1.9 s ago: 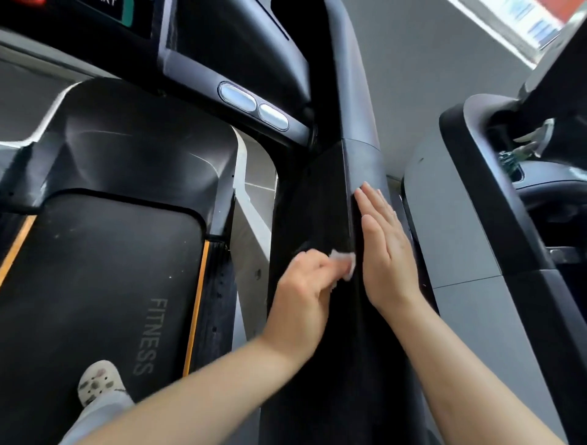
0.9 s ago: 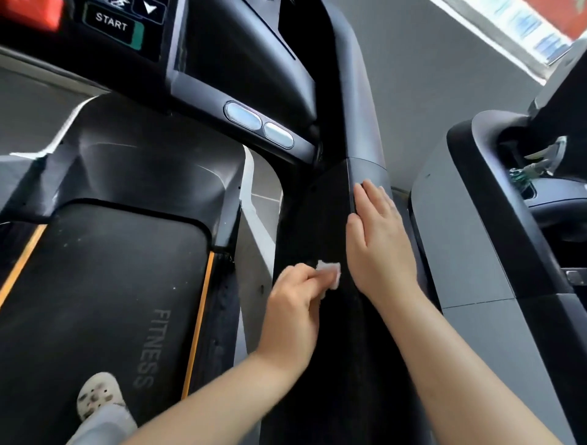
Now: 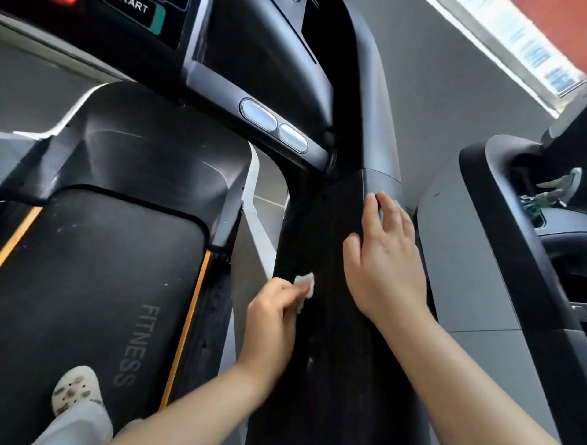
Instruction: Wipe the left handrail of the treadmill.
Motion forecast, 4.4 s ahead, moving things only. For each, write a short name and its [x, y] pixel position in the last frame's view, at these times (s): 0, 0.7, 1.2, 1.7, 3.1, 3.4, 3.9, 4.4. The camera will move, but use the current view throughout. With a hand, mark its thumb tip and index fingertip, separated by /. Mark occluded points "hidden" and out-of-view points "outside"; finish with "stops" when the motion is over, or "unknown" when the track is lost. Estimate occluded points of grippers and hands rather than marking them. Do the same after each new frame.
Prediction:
white wet wipe: [305, 286] [287, 247] [279, 267] [270, 287] [284, 201] [285, 196] [284, 231] [287, 220]
left hand: [304, 288]/[312, 285] [286, 243]/[288, 244] [267, 272]/[275, 264] [263, 289]/[269, 280] [283, 204]/[286, 198] [281, 195]/[286, 192] [278, 234]/[286, 224] [287, 217]/[288, 227]
right hand: [356, 227]/[371, 189] [356, 229]/[371, 187] [358, 229]/[370, 189] [358, 228]/[368, 190] [333, 213]/[354, 175] stops

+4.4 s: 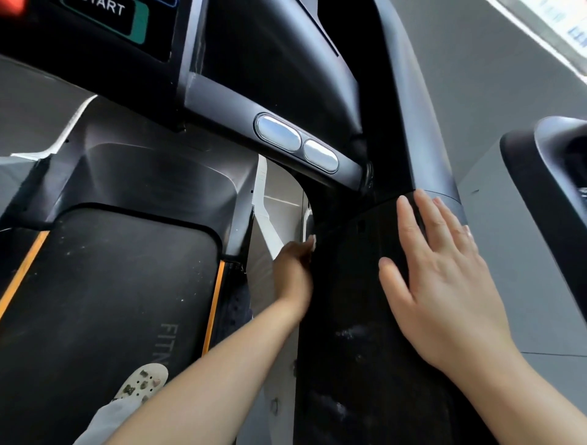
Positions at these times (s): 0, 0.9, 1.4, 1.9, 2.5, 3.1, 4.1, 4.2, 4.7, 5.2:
white wet wipe: [313, 243] hidden hidden hidden hidden hidden [330, 320] [334, 361] [338, 249] [337, 204]
left hand: [312, 240]/[315, 251] [304, 209]/[313, 203] [309, 255]/[322, 250] [304, 244]/[316, 239] [298, 283]/[309, 279] [311, 236]/[315, 227] [333, 331]/[346, 310] [328, 388]/[342, 336] [327, 258]/[337, 232] [325, 210]/[334, 205]
right hand: [385, 256]/[400, 197] [385, 256]/[401, 202] [387, 254]/[399, 195] [392, 255]/[398, 188] stops

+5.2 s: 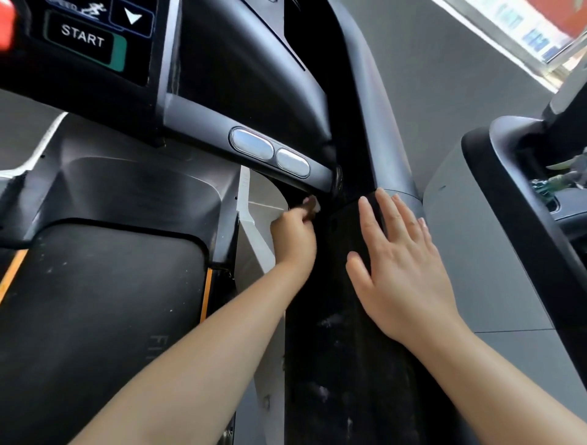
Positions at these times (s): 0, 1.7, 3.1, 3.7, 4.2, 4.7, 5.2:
white wet wipe: [313, 206] [349, 307] [374, 221] [371, 195] [348, 159] [346, 165] [344, 191]
left hand: [302, 211]/[310, 206] [326, 321]/[349, 286] [364, 222]/[367, 217] [360, 197]/[367, 191] [342, 151]/[343, 168] [342, 157]/[340, 175] [338, 190]/[340, 201]
right hand: [356, 250]/[361, 185] [380, 238]/[376, 183] [411, 230]/[406, 197] [407, 227]/[406, 197] [405, 231]/[407, 195] stops

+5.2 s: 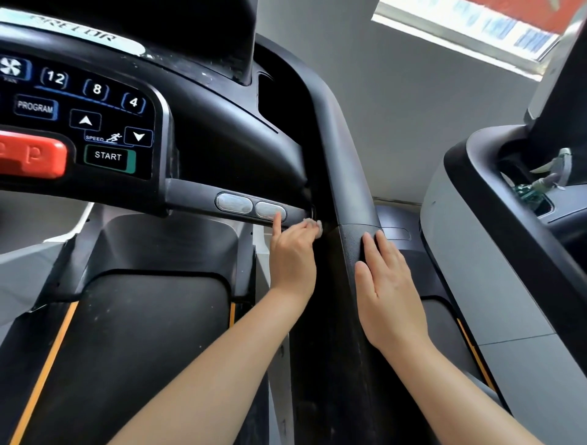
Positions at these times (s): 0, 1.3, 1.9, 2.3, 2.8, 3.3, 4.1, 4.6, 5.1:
white wet wipe: [316, 228] [346, 218] [348, 281] outside [359, 406] [353, 400] [344, 391] [309, 345] [304, 335]
left hand: [310, 229]/[316, 236] [341, 218]/[347, 221] [343, 293]/[350, 275] outside/[379, 438] [352, 416]/[368, 399] [378, 361]/[382, 360] [328, 409]/[346, 392] [306, 341]/[311, 360] [300, 328]/[299, 345]
right hand: [361, 258]/[366, 226] [360, 259]/[365, 226] [376, 254]/[364, 229] [388, 325]/[380, 284] [395, 407]/[400, 336] [410, 408]/[420, 337] [377, 404]/[387, 331] [375, 401]/[386, 331] [373, 399]/[385, 331]

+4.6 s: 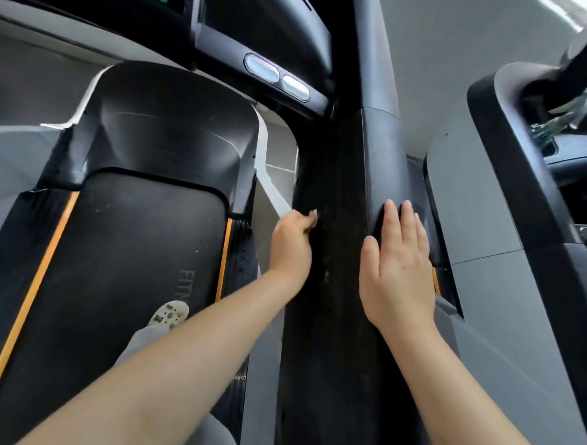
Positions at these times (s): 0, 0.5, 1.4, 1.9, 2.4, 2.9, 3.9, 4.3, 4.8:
white wet wipe: [314, 218] [309, 214] [300, 217] [318, 212] [313, 205] [320, 212] [312, 262] [302, 258] [307, 261]
left hand: [312, 214]/[314, 231] [307, 206]/[303, 224] [303, 216]/[298, 207] [318, 212]/[324, 212] [314, 202]/[317, 206] [316, 209]/[322, 216] [311, 256]/[320, 266] [304, 252]/[312, 262] [309, 252]/[313, 263]

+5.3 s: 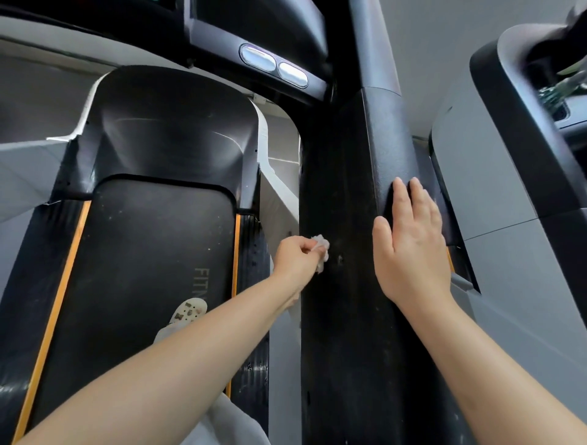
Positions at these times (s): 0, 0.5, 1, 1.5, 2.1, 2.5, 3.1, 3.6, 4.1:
white wet wipe: [321, 250] [318, 256] [336, 267] [332, 266] [335, 272] [320, 298] [317, 253] [317, 258] [312, 251]
left hand: [320, 242]/[326, 254] [321, 253]/[324, 243] [335, 258]/[339, 251] [331, 251]/[335, 255] [337, 255]/[340, 259] [318, 281]/[322, 287] [314, 240]/[319, 241] [318, 251]/[319, 249] [315, 244]/[319, 240]

